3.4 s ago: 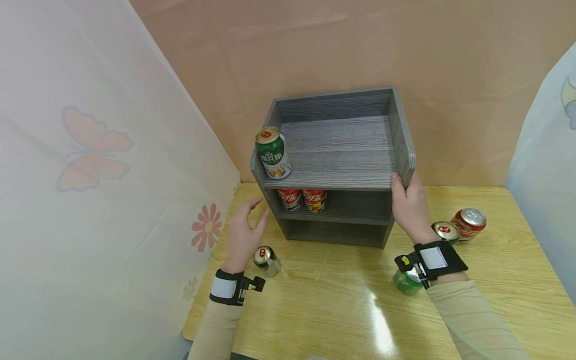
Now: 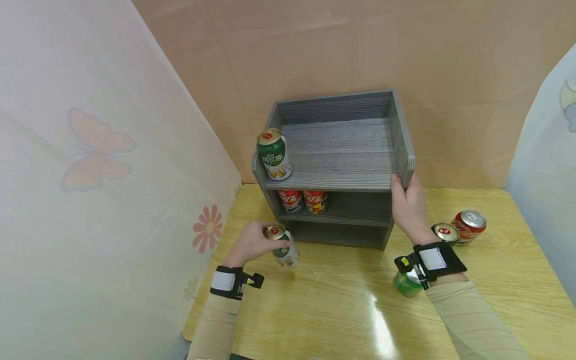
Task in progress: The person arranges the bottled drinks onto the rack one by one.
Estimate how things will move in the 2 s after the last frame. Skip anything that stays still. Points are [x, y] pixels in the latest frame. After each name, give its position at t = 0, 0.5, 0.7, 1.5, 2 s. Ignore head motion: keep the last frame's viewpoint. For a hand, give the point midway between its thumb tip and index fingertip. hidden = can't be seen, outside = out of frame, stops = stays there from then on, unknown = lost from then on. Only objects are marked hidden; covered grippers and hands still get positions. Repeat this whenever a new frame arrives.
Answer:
green and white can with gold top: [283, 246] [289, 236] [293, 232] [299, 211] [299, 188]
left hand: [289, 241] [297, 230] [299, 227] [304, 213] [306, 193]

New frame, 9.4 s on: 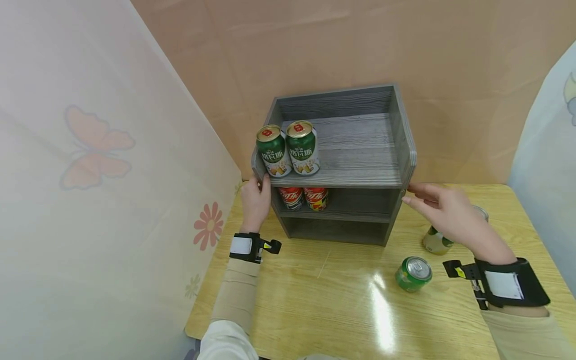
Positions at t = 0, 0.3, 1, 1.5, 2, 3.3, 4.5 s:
bright green soda can: [414, 274] [414, 274] [412, 273] [409, 272] [401, 268] [340, 236] [325, 227]
right hand: [415, 193] [416, 222] [422, 270] [416, 274] [410, 269] [352, 238] [338, 221]

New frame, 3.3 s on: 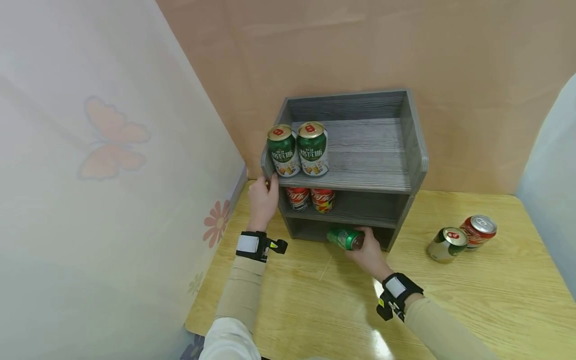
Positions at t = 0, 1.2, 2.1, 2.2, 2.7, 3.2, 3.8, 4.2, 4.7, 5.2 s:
bright green soda can: [346, 239] [331, 229] [323, 229] [324, 229] [324, 228] [311, 225] stops
right hand: [357, 241] [344, 224] [336, 226] [337, 223] [338, 216] [324, 227] [320, 229] [323, 230] [339, 236] [371, 252]

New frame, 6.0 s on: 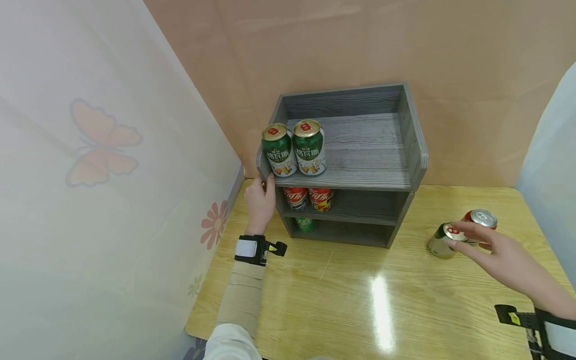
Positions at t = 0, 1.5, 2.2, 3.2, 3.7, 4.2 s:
green and white can with gold top: [445, 240] [447, 239] [446, 241] [450, 247] [450, 248] [451, 253]
right hand: [458, 235] [461, 231] [462, 237] [461, 246] [461, 249] [462, 252]

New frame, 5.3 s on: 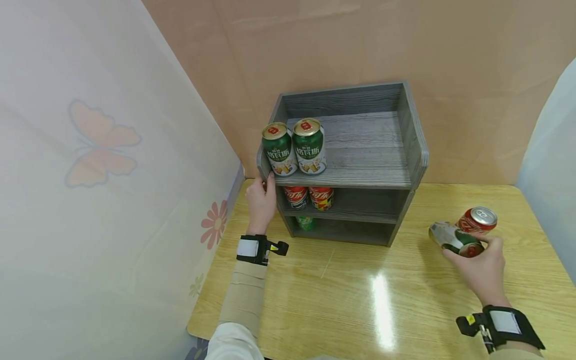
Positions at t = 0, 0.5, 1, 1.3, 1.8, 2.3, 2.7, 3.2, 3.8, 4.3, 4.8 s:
green and white can with gold top: [455, 240] [461, 219] [474, 196] [481, 185] [487, 165] [475, 146] [451, 135] [420, 128] [386, 133] [369, 135] [355, 144]
right hand: [471, 245] [477, 223] [492, 200] [497, 186] [503, 165] [488, 147] [469, 137] [436, 125] [396, 124] [378, 126] [360, 133]

